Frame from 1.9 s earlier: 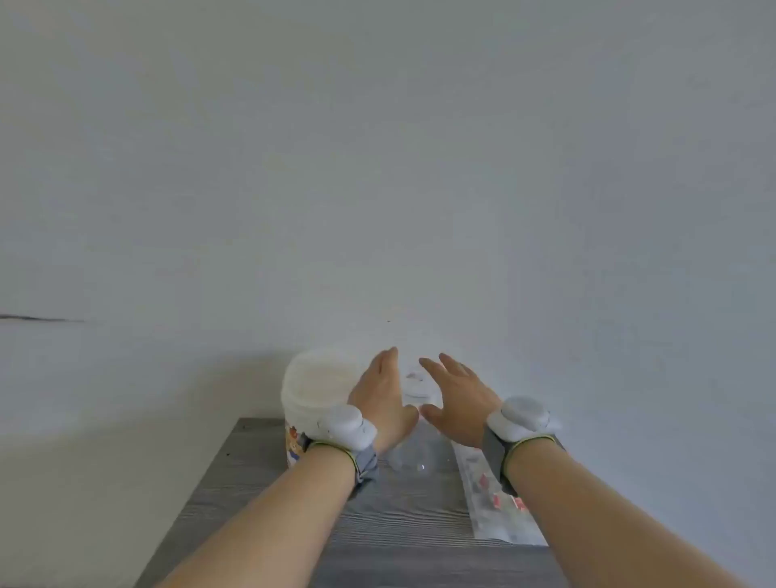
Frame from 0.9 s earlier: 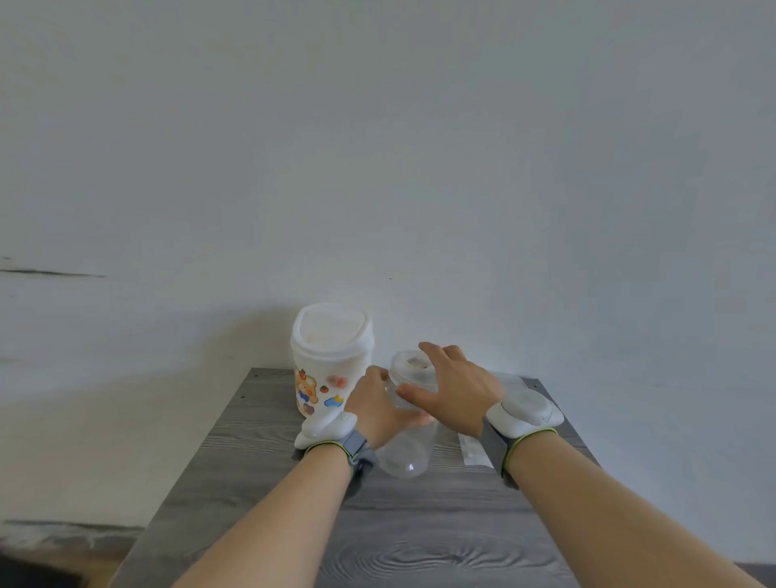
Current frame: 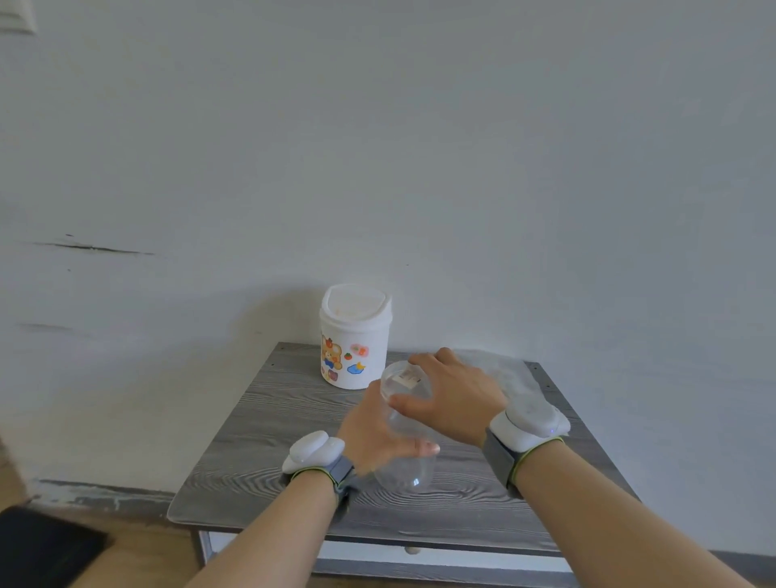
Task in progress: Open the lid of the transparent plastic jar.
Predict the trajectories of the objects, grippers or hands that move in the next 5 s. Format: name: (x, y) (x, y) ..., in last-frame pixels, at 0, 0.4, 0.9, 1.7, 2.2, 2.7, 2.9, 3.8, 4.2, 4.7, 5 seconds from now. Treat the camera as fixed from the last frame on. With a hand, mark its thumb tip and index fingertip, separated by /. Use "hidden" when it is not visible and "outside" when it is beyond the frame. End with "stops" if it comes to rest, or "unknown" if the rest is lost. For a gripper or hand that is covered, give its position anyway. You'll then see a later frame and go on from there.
left hand: (444, 445)/(415, 376) (374, 477)/(366, 402) (447, 455)/(410, 385) (437, 461)/(406, 396) (438, 468)/(408, 403) (432, 468)/(403, 411) (430, 468)/(403, 411) (430, 472)/(407, 406) stops
right hand: (388, 390)/(409, 353) (455, 360)/(465, 362) (385, 377)/(419, 367) (385, 408)/(392, 365) (420, 414)/(372, 389) (370, 377)/(418, 370) (380, 390)/(408, 376) (386, 412)/(381, 350) (378, 401)/(390, 344) (393, 407)/(389, 350) (386, 400)/(393, 348)

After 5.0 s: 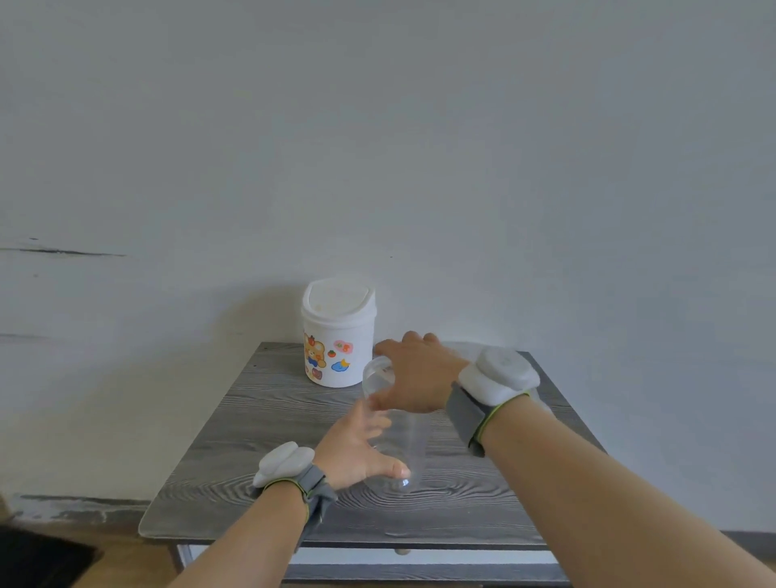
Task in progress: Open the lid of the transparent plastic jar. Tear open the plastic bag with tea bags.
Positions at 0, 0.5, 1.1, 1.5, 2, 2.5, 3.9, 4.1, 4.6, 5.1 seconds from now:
transparent plastic jar: (394, 440) (394, 437) (360, 397) (357, 386) (357, 385) (357, 386) (357, 371) stops
clear round lid with label: (392, 381) (393, 379) (422, 349) (415, 412) (428, 415) stops
frosted plastic bag: (473, 354) (473, 354) (473, 354) (473, 354) (473, 354) (505, 382) (517, 386) (525, 392) (540, 398) (544, 371)
bunch of tea bags with red tags: hidden hidden hidden (490, 375) (490, 375) (500, 395) (505, 443) (505, 441) (484, 425) (491, 387)
left hand: (413, 474)/(390, 404) (412, 478)/(391, 402) (376, 441)/(351, 384) (371, 430)/(348, 382) (374, 433)/(349, 383) (370, 450)/(339, 392) (494, 400)/(474, 368) (478, 395)/(458, 356) (435, 370)/(452, 341) (469, 284)/(471, 307)
right hand: (367, 397)/(375, 343) (373, 402)/(371, 334) (396, 362)/(425, 325) (391, 434)/(408, 390) (429, 396)/(443, 367) (457, 437)/(472, 392) (506, 397)/(509, 380) (513, 385)/(513, 367) (551, 342)/(540, 348) (503, 301)/(497, 304)

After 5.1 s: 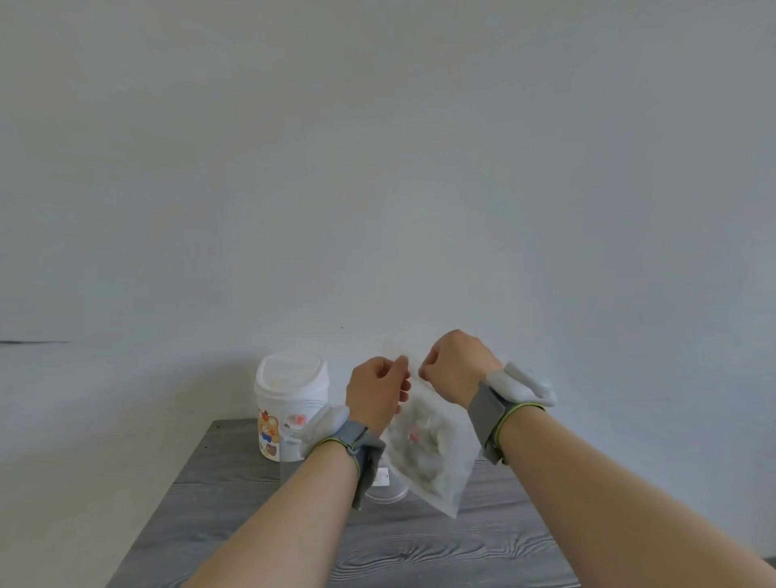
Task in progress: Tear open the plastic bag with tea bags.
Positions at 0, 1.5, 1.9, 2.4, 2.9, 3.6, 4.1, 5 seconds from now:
frosted plastic bag: (427, 439) (448, 453) (444, 456) (436, 461) (429, 453) (423, 449) (416, 428) (407, 413)
left hand: (403, 356)/(406, 377) (396, 393)/(397, 394) (394, 394)/(397, 395) (384, 389)/(391, 397) (392, 403)/(404, 416) (393, 402)/(390, 405) (392, 392)/(394, 408) (395, 364)/(370, 379)
right hand: (432, 369)/(427, 372) (417, 392)/(419, 396) (412, 390)/(418, 392) (411, 400)/(409, 413) (407, 402)/(406, 415) (414, 407)/(419, 425) (432, 382)/(426, 379) (401, 456)/(415, 391)

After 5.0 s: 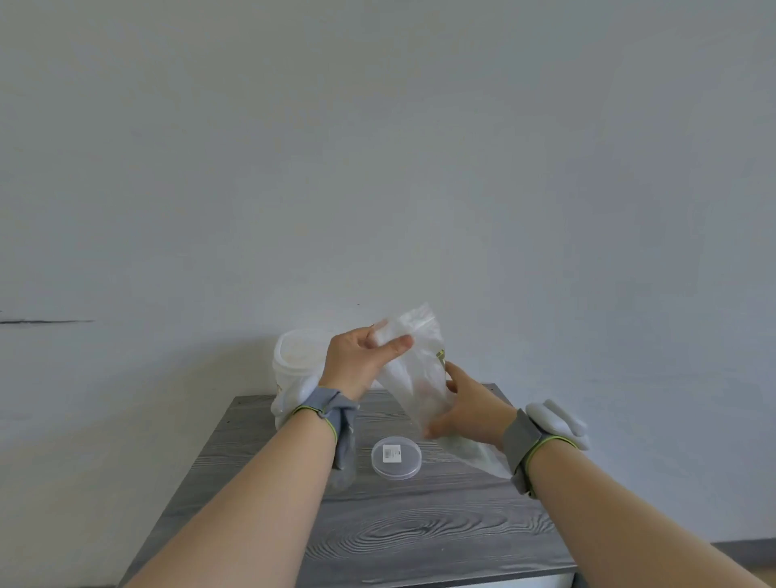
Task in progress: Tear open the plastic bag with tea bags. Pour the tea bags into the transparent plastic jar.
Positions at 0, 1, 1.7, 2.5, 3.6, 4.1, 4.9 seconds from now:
transparent plastic jar: (341, 467) (341, 467) (341, 467) (341, 467) (375, 449) stops
frosted plastic bag: (427, 388) (419, 370) (431, 362) (438, 361) (424, 328) (417, 325) (409, 328)
bunch of tea bags with red tags: (443, 412) (437, 380) (452, 373) (464, 365) (457, 304) (450, 293) (437, 296)
left hand: (413, 339)/(388, 355) (394, 305)/(390, 316) (399, 312)/(395, 312) (364, 315)/(364, 329) (398, 430)/(373, 379) (395, 421)/(376, 380) (397, 422)/(374, 408)
right hand: (420, 432)/(434, 367) (457, 361)/(484, 389) (473, 327)/(460, 373) (469, 337)/(456, 366) (440, 289)/(470, 311) (428, 287)/(461, 299) (419, 284)/(444, 297)

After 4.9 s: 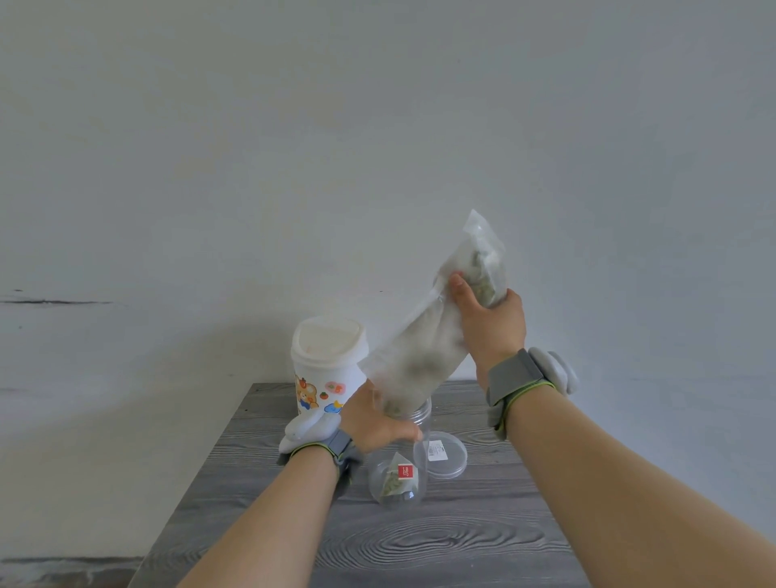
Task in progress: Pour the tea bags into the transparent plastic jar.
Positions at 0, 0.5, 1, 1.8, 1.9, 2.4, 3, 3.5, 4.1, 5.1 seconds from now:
frosted plastic bag: (440, 321) (444, 316) (452, 309) (436, 311) (440, 304) (428, 302) (422, 307) (429, 305) (425, 318) (421, 320)
bunch of tea bags with red tags: (473, 286) (482, 277) (495, 269) (467, 264) (475, 262) (454, 257) (444, 261) (469, 274) (459, 300) (446, 296)
left hand: (425, 425)/(399, 407) (425, 428)/(410, 391) (420, 411)/(402, 368) (436, 429)/(413, 410) (431, 430)/(406, 381) (436, 428)/(400, 394) (433, 417)/(393, 416) (415, 360)/(391, 320) (369, 323)/(372, 322) (350, 324)/(356, 328)
right hand: (454, 273)/(479, 287) (463, 267)/(489, 285) (475, 261)/(498, 281) (442, 260)/(484, 263) (451, 257)/(490, 262) (445, 265)/(464, 262) (436, 277)/(452, 274) (456, 275)/(481, 285) (506, 280)/(512, 277) (499, 308)/(489, 308)

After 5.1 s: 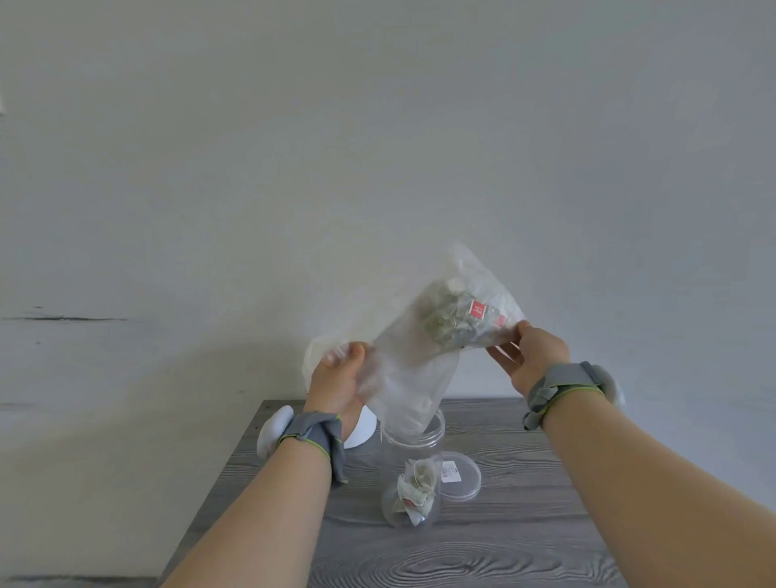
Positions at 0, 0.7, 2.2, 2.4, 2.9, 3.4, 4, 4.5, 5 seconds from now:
frosted plastic bag: (434, 339) (441, 328) (438, 321) (436, 323) (427, 324) stops
bunch of tea bags with red tags: (458, 315) (456, 305) (425, 336) (421, 339) (414, 343) (418, 359) (413, 478) stops
left hand: (363, 343)/(369, 347) (367, 340)/(374, 343) (382, 388)/(389, 369) (381, 393)/(385, 375) (366, 391)/(390, 368) (384, 387)/(397, 370) (360, 379)/(382, 373) (361, 380)/(383, 375) (359, 379)/(380, 367)
right hand: (512, 328)/(502, 327) (518, 303)/(520, 303) (461, 323)/(455, 307) (457, 321)/(453, 312) (446, 322)/(446, 304) (453, 357)/(448, 320) (463, 351)/(457, 342) (468, 349)/(455, 345) (472, 347)/(458, 344)

